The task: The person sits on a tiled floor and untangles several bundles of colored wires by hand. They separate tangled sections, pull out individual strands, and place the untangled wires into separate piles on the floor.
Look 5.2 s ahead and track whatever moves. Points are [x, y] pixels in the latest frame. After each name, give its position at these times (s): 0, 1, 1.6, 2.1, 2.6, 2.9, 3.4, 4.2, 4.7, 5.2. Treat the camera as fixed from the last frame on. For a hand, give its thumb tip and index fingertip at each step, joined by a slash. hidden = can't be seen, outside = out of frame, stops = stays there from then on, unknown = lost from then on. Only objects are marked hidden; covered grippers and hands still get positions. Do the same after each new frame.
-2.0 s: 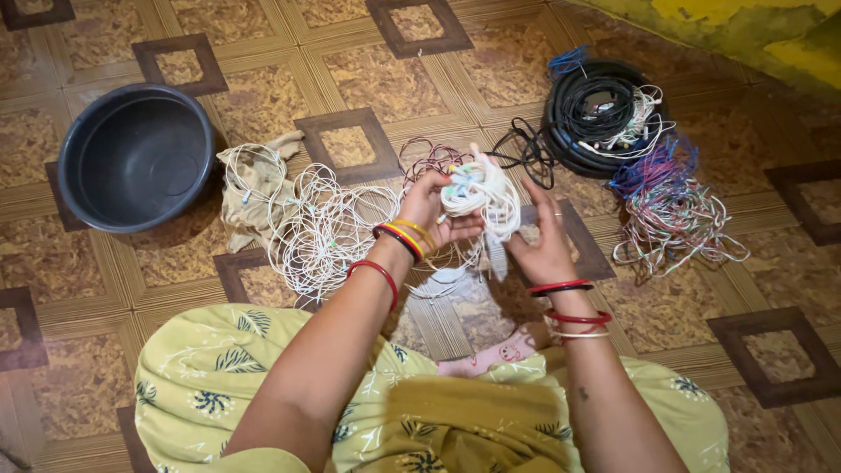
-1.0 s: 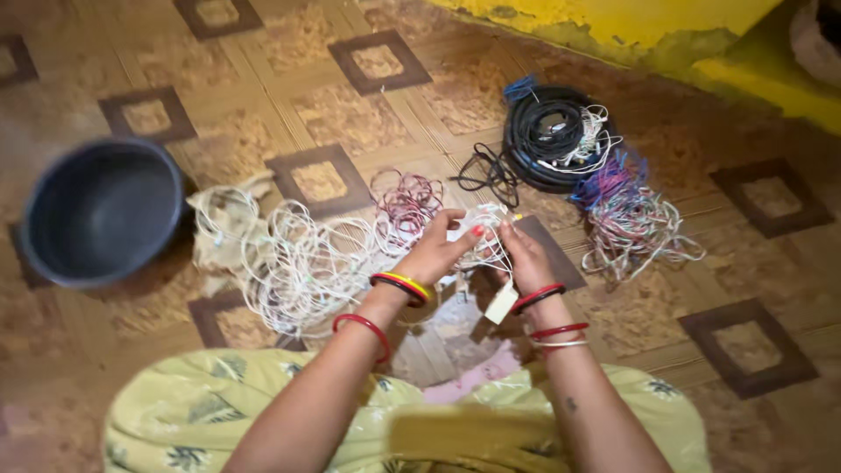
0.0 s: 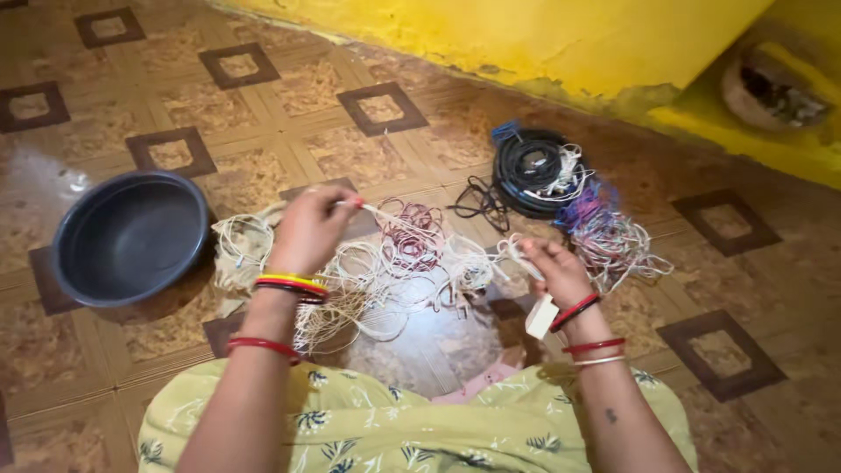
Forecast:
white string-light bundle with controller box and plug: [473, 269] [482, 256] [454, 234] [473, 230] [493, 226] [506, 255] [477, 252] [455, 270] [447, 266] [449, 264]
left hand: [358, 203]/[352, 205] [297, 229]/[295, 215] [399, 193]/[396, 182] [520, 202]/[518, 192] [414, 162]/[413, 156] [458, 237]/[451, 205] [465, 249]/[462, 232] [460, 251]/[468, 257] [448, 232]/[459, 228] [432, 227]/[432, 227]
right hand: [533, 251]/[527, 250] [567, 199]/[564, 189] [490, 179]/[487, 172] [505, 179]/[498, 182] [550, 196]/[534, 197] [572, 202]/[563, 193] [535, 206]/[520, 208] [544, 202]/[514, 195] [458, 264]/[458, 244] [466, 251]/[460, 244]

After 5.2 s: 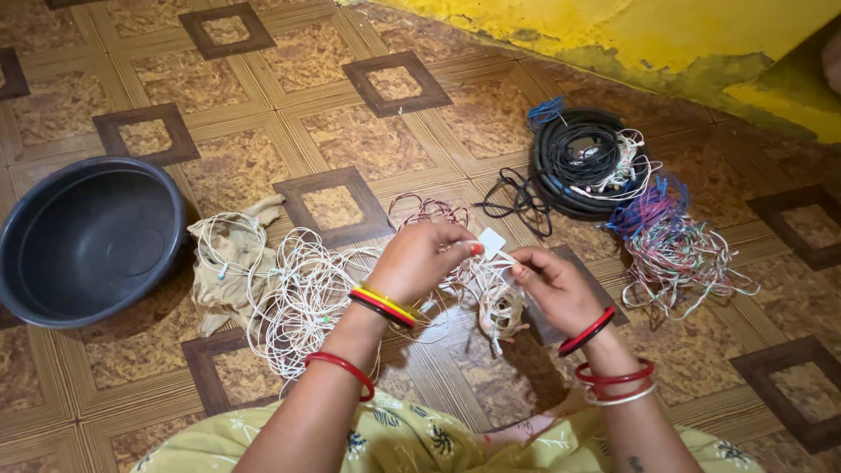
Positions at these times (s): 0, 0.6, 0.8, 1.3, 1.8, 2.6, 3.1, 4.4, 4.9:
white string-light bundle with controller box and plug: [493, 289] [499, 291] [497, 292] [496, 288] [486, 286] [502, 283] [506, 277] [502, 264] [475, 257]
left hand: [475, 248]/[472, 246] [407, 198]/[416, 201] [465, 240]/[468, 237] [435, 205]/[457, 214] [465, 220]/[487, 217] [306, 178]/[319, 187] [360, 212]/[346, 183] [463, 246]/[464, 253] [409, 199]/[422, 207]
right hand: [512, 270]/[502, 261] [552, 251]/[533, 248] [548, 253]/[527, 259] [557, 236]/[565, 209] [495, 275]/[484, 264] [593, 227]/[592, 222] [612, 220]/[606, 219] [549, 241]/[545, 233] [580, 247]/[584, 240]

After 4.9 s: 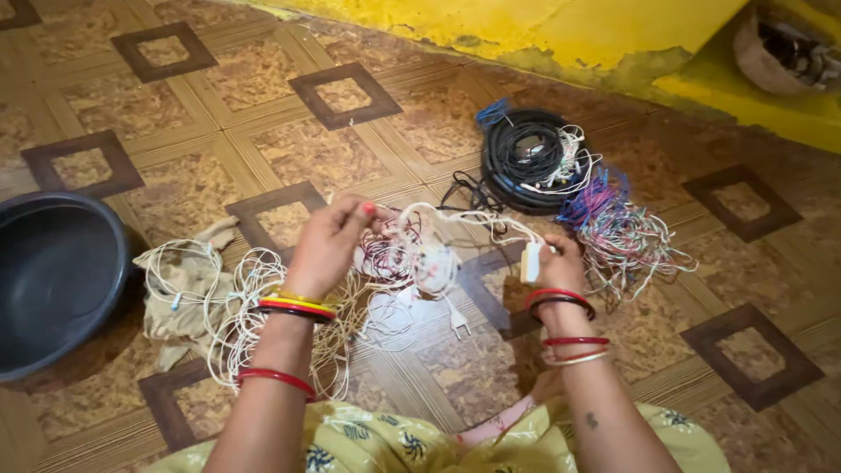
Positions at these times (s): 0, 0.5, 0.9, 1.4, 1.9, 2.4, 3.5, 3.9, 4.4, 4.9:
white string-light bundle with controller box and plug: [440, 263] [442, 280] [459, 264] [502, 251] [473, 239] [449, 236] [458, 278] [449, 281] [459, 269] [446, 271]
left hand: [368, 210]/[382, 216] [443, 247]/[449, 248] [436, 275]/[440, 274] [289, 167]/[305, 172] [250, 151]/[270, 161] [240, 159]/[261, 167] [457, 272]/[446, 261] [446, 255]/[453, 245] [452, 259]/[453, 243] [434, 245]/[431, 242]
right hand: [540, 245]/[544, 238] [464, 272]/[459, 250] [512, 231]/[497, 243] [598, 218]/[571, 227] [627, 217]/[595, 227] [628, 217]/[595, 227] [601, 212]/[578, 226] [488, 259]/[493, 213] [467, 249]/[462, 243] [476, 258]/[469, 249]

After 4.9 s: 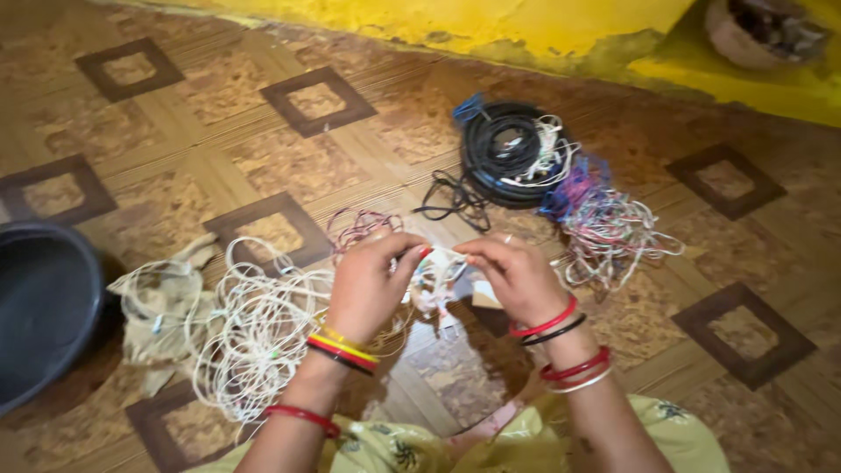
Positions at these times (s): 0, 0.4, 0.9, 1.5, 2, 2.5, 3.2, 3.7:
white string-light bundle with controller box and plug: [438, 276] [452, 294] [475, 268] [465, 262] [451, 269] [443, 288] [487, 254] [468, 227]
left hand: [423, 250]/[421, 247] [429, 248]/[427, 243] [449, 295]/[448, 289] [475, 293]/[438, 251] [415, 262]/[428, 246] [418, 274]/[429, 256] [358, 209]/[348, 208] [217, 192]/[226, 193]
right hand: [468, 260]/[460, 251] [474, 255]/[481, 264] [532, 215]/[527, 242] [523, 224]/[503, 243] [495, 242]/[489, 252] [471, 272]/[469, 265] [564, 208]/[558, 230] [619, 199]/[604, 221]

